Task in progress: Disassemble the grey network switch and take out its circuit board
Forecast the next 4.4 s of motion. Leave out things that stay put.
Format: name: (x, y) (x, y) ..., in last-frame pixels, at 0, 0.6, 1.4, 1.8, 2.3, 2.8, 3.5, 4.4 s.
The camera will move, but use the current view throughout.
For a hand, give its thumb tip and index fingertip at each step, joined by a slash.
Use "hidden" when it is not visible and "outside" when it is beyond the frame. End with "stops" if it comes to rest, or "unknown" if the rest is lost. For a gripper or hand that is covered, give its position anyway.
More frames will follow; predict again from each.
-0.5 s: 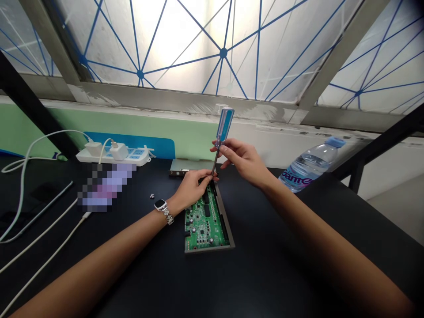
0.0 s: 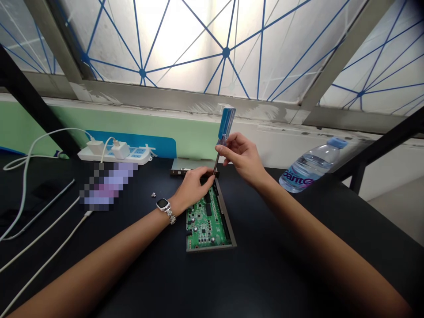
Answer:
blue-handled screwdriver: (221, 141) (224, 142) (224, 141) (225, 142) (224, 141) (237, 137) (238, 145) (236, 142)
small screw: (153, 193) (153, 193) hidden hidden hidden hidden (191, 178) (200, 179)
left hand: (214, 176)/(217, 176) (215, 177)/(214, 180) (180, 181)/(182, 183) (156, 194)/(155, 194) (165, 189)/(164, 191) (192, 178)/(190, 185) (192, 181)/(190, 184) (192, 222)/(197, 185)
right hand: (216, 148)/(225, 147) (216, 146)/(233, 148) (217, 154)/(219, 158) (217, 155)/(219, 157) (215, 159)/(216, 157) (220, 150)/(223, 152) (220, 153)/(225, 153) (219, 151)/(220, 152)

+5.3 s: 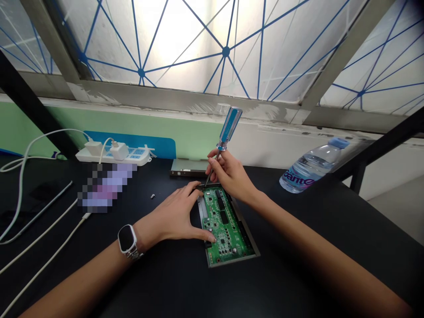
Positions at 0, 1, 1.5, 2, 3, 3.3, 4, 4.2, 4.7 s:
blue-handled screwdriver: (221, 146) (211, 145) stops
left hand: (211, 240)/(207, 200) (211, 179)/(208, 181) (208, 180)/(213, 179) (212, 183)/(208, 179) (211, 181)/(209, 170) (212, 182)/(206, 177) (209, 179)/(211, 181) (207, 178)/(211, 181) (212, 181)/(209, 177)
right hand: (209, 159)/(208, 160) (201, 164)/(202, 173) (208, 167)/(200, 164) (204, 167)/(207, 170) (206, 167)/(205, 168) (203, 166)/(210, 168) (202, 166)/(201, 163) (206, 168)/(199, 164) (204, 165)/(208, 170)

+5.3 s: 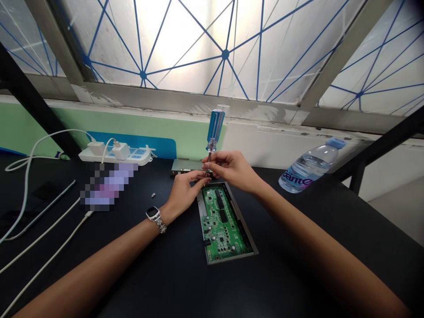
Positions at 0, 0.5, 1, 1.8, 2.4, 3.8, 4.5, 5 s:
blue-handled screwdriver: (211, 148) (210, 147) (211, 147) (212, 147) (212, 146) (241, 140) (235, 146) (228, 152)
grey switch chassis with green circuit board: (223, 222) (223, 222) (223, 222) (223, 222) (223, 222) (218, 229) (206, 228) (201, 229)
left hand: (210, 178)/(212, 178) (209, 178)/(214, 176) (208, 178)/(213, 176) (199, 183)/(201, 186) (199, 184)/(202, 186) (209, 207)/(198, 201) (199, 199)/(195, 201) (156, 188)/(152, 188)
right hand: (205, 166)/(205, 169) (207, 156)/(205, 148) (211, 154)/(208, 150) (207, 153)/(218, 152) (206, 152)/(218, 153) (237, 133)/(248, 139) (235, 136)/(243, 143) (230, 142)/(236, 145)

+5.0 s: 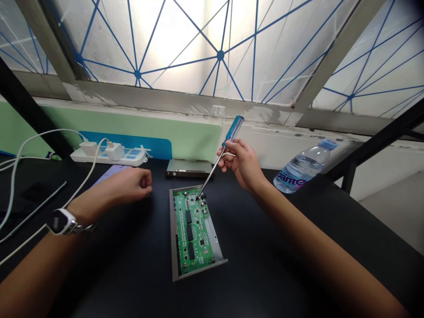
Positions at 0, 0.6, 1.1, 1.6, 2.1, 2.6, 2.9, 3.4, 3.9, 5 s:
blue-handled screwdriver: (223, 153) (220, 154) (230, 149) (234, 147) (235, 147) (233, 139) (230, 135) (214, 144) (209, 145) (205, 146)
small screw: hidden hidden (185, 175) (187, 173) (187, 171) (185, 172) (188, 172) (198, 186) hidden hidden
left hand: (150, 189)/(147, 189) (150, 195)/(146, 196) (184, 172)/(184, 175) (184, 174)/(187, 175) (183, 174)/(186, 175) (181, 172)/(185, 173) (185, 172)/(188, 175) (182, 191)/(193, 185) (183, 190)/(193, 186) (208, 178)/(200, 180)
right hand: (224, 142)/(230, 146) (222, 142)/(223, 146) (229, 134)/(236, 141) (235, 133)/(241, 139) (234, 141)/(240, 140) (221, 148)/(222, 143) (219, 141)/(217, 141) (203, 160)/(205, 163) (200, 164)/(202, 166) (199, 168)/(198, 175)

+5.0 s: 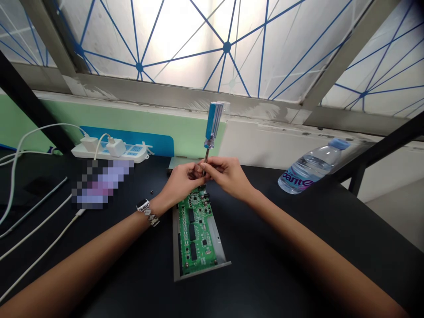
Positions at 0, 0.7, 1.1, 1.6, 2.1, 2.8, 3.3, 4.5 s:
right hand: (201, 166)/(200, 174) (198, 171)/(196, 177) (197, 170)/(199, 177) (195, 171)/(199, 173) (204, 165)/(196, 155) (199, 164)/(205, 165) stops

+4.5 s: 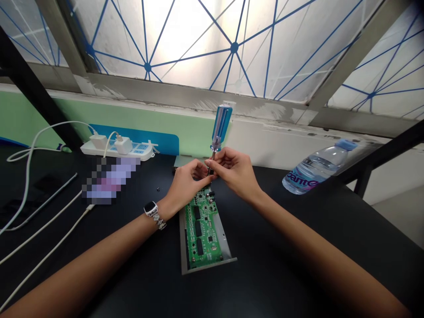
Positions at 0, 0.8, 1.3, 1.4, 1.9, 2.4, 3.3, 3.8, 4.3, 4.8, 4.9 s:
blue-handled screwdriver: (216, 144) (216, 144) (218, 144) (219, 144) (217, 145) (218, 144) (225, 148) stops
left hand: (217, 176)/(207, 175) (212, 175)/(217, 178) (217, 178)/(212, 176) (216, 178)/(212, 176) (213, 176)/(215, 176) (212, 176)/(219, 177) (217, 176)/(221, 178) (217, 176)/(220, 175) (216, 176)/(220, 175) stops
right hand: (205, 162)/(214, 165) (211, 163)/(203, 156) (207, 162)/(215, 165) (207, 161)/(218, 166) (211, 162)/(206, 159) (208, 162)/(216, 167) (221, 156)/(215, 149) (222, 156)/(217, 150) (216, 148)/(232, 155) stops

